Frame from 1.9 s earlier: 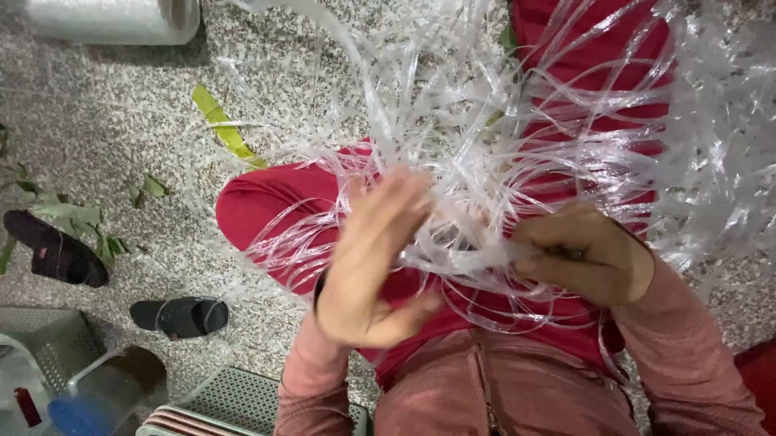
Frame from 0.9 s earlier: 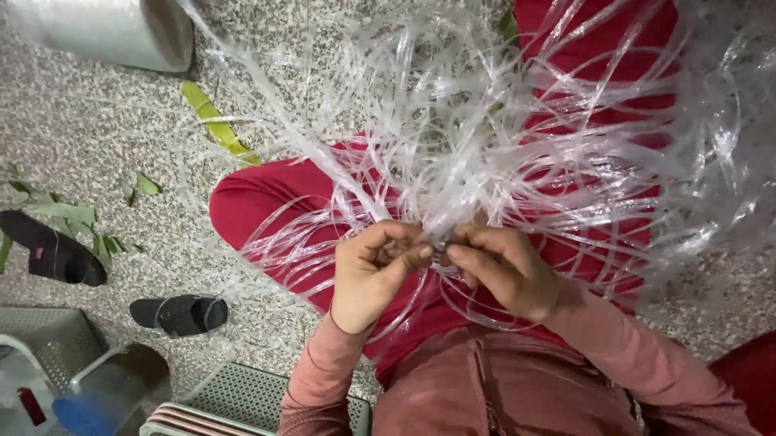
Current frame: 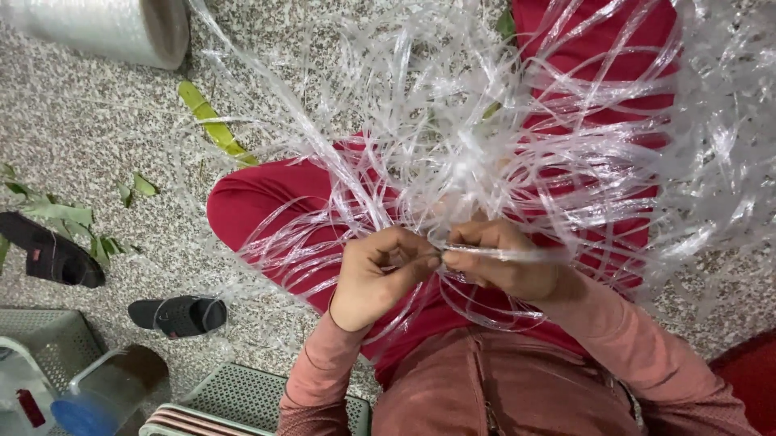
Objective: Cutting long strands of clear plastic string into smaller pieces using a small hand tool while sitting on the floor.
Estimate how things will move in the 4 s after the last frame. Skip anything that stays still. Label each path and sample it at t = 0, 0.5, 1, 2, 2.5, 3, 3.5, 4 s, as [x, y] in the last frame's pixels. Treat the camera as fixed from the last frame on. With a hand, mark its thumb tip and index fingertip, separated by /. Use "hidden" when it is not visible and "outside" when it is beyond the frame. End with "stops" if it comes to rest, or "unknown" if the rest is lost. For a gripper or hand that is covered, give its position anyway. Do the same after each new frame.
small dark thread snips: [441, 251] [470, 233] [458, 242] [522, 213] [480, 254] [484, 257] [495, 261] [497, 274]
long strand of clear plastic string: [439, 248] [401, 242] [408, 250] [430, 234] [422, 251] [436, 245] stops
left hand: [436, 262]/[433, 255] [478, 287]/[476, 290] [474, 290]/[476, 290] [402, 249]/[399, 253] [439, 266]/[426, 258] [445, 264]/[435, 260] [442, 265]/[433, 257] [432, 258]/[427, 253]
right hand: [448, 255]/[449, 273] [462, 254]/[435, 256] [440, 265]/[432, 269] [494, 226]/[489, 233] [444, 271]/[439, 258] [446, 267]/[461, 266] [459, 274]/[457, 284] [455, 274]/[458, 282]

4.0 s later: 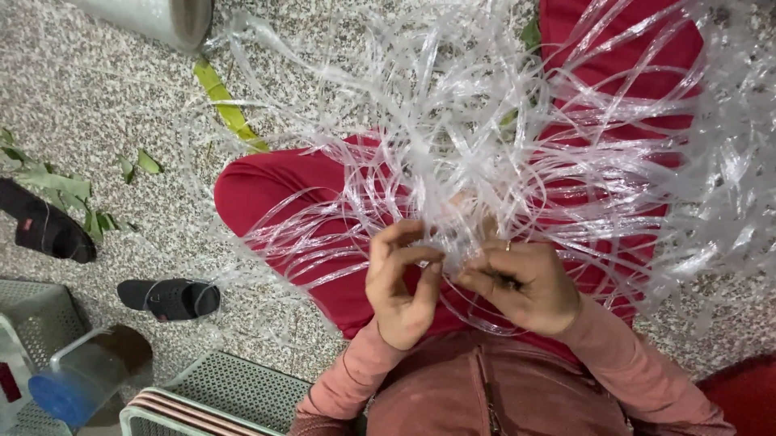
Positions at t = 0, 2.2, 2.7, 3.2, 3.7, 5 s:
spool of clear plastic string: [139, 16] [172, 203] [190, 211] [146, 104] stops
small dark thread snips: [507, 281] hidden hidden hidden [491, 205] [471, 198]
long strand of clear plastic string: [449, 248] [444, 98] [451, 146] [385, 194] [404, 239] [380, 237]
left hand: [443, 260]/[439, 255] outside/[121, 1] [179, 63]/[190, 53] [401, 217]/[420, 204] [329, 284]/[358, 278] [272, 334]/[319, 386]

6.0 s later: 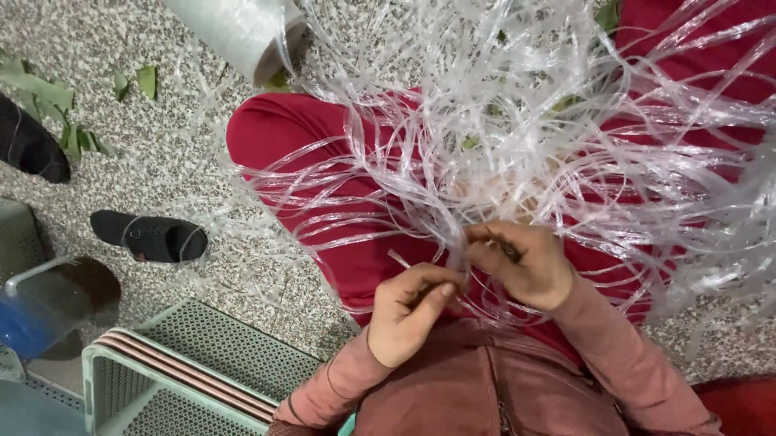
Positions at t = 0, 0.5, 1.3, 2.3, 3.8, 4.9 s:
small dark thread snips: [507, 251] [488, 282] [494, 255] hidden [755, 246] [512, 221]
long strand of clear plastic string: [456, 254] [445, 245] [441, 237] [460, 238] [415, 190] [444, 228]
left hand: [451, 290]/[463, 283] [436, 248]/[440, 227] [448, 270]/[452, 233] [449, 269]/[462, 220] [432, 234]/[426, 206] [416, 233]/[421, 223]
right hand: [470, 249]/[460, 245] [452, 281]/[446, 276] [470, 263]/[475, 270] [453, 275]/[460, 298] [738, 215]/[744, 174] [474, 227]/[470, 227]

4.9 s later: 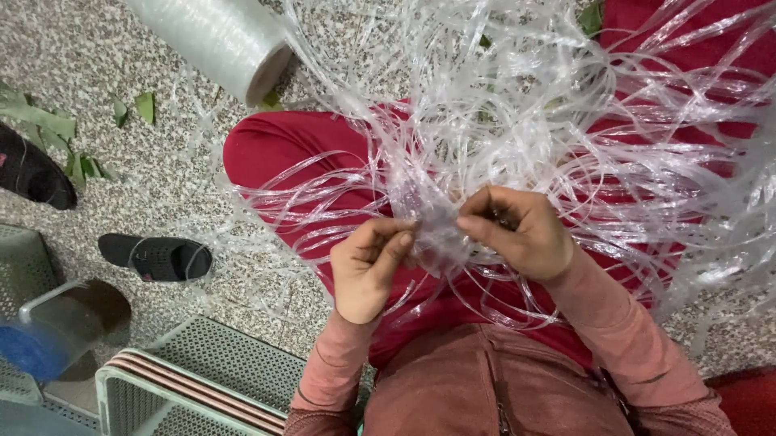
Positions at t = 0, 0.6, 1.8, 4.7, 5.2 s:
spool of clear plastic string: [213, 39] [213, 39] [213, 39] [193, 98] [235, 24]
small dark thread snips: [504, 219] [488, 235] [495, 239] hidden [495, 247]
long strand of clear plastic string: [436, 230] [437, 231] [446, 244] [391, 198] [441, 213]
left hand: [409, 237]/[413, 227] [446, 249]/[447, 242] [448, 258]/[438, 251] [419, 212]/[425, 162] [470, 235]/[482, 192]
right hand: [467, 228]/[463, 228] [454, 240]/[452, 237] [464, 225]/[467, 228] unknown

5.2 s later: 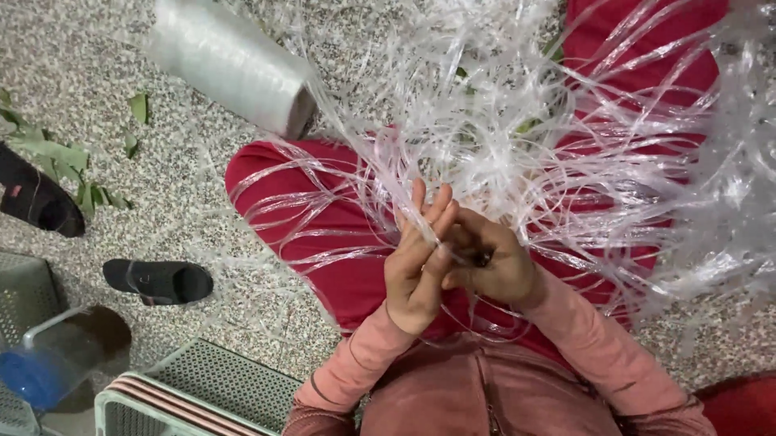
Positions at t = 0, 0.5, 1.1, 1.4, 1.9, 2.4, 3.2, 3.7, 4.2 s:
spool of clear plastic string: [230, 67] [230, 67] [219, 40] [250, 69] [217, 85] [221, 96] stops
small dark thread snips: [475, 256] hidden hidden hidden hidden hidden [467, 317] hidden hidden
long strand of clear plastic string: [422, 225] [431, 234] [386, 212] [313, 206] [431, 248] [378, 225] [365, 228] [383, 252] [380, 252]
left hand: [448, 244]/[456, 204] [418, 212]/[431, 202] [274, 77]/[288, 67] [111, 69]/[130, 57] [292, 166]/[289, 150] [354, 217]/[377, 190] [361, 240]/[358, 228] [390, 270]/[367, 235] [397, 283]/[380, 238]
right hand: [440, 284]/[431, 216] [448, 268]/[452, 276] [491, 354]/[485, 314] [499, 346]/[497, 325] [654, 379]/[629, 356] unknown

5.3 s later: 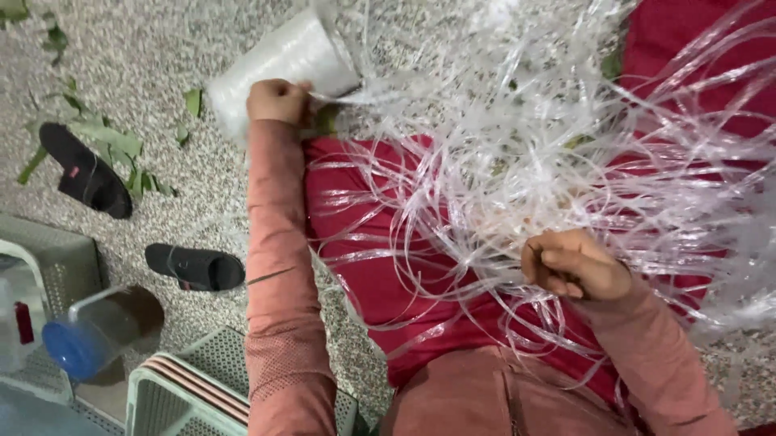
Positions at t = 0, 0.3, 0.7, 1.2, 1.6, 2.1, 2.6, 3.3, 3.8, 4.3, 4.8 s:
spool of clear plastic string: [289, 67] [292, 81] [302, 39] [320, 48] [357, 4] outside [444, 50] [403, 74] stops
small dark thread snips: [565, 277] [565, 260] [604, 244] [598, 244] [593, 256] [603, 255] [547, 271] [544, 260] [527, 288] [543, 285] [550, 267]
long strand of clear plastic string: [339, 99] outside [263, 41] [298, 47] [324, 53] [356, 59] [421, 212] [488, 263] [473, 274] [476, 274] [494, 272]
left hand: [293, 86]/[290, 104] outside [235, 23]/[225, 19] [283, 114]/[283, 65] [324, 74]/[316, 46] [335, 80]/[335, 72] [430, 252]/[454, 238] [477, 279]/[465, 241] [463, 260]/[467, 256] [467, 262]/[468, 261] [483, 282]/[486, 285]
right hand: [547, 258]/[529, 283] [573, 260]/[537, 272] [598, 251]/[568, 258] [593, 249]/[565, 255] [584, 259]/[560, 265] [591, 251]/[563, 265] [507, 275]/[495, 242] [503, 265]/[501, 271] [493, 293]/[491, 283] [500, 287]/[501, 286] [510, 270]/[510, 277]

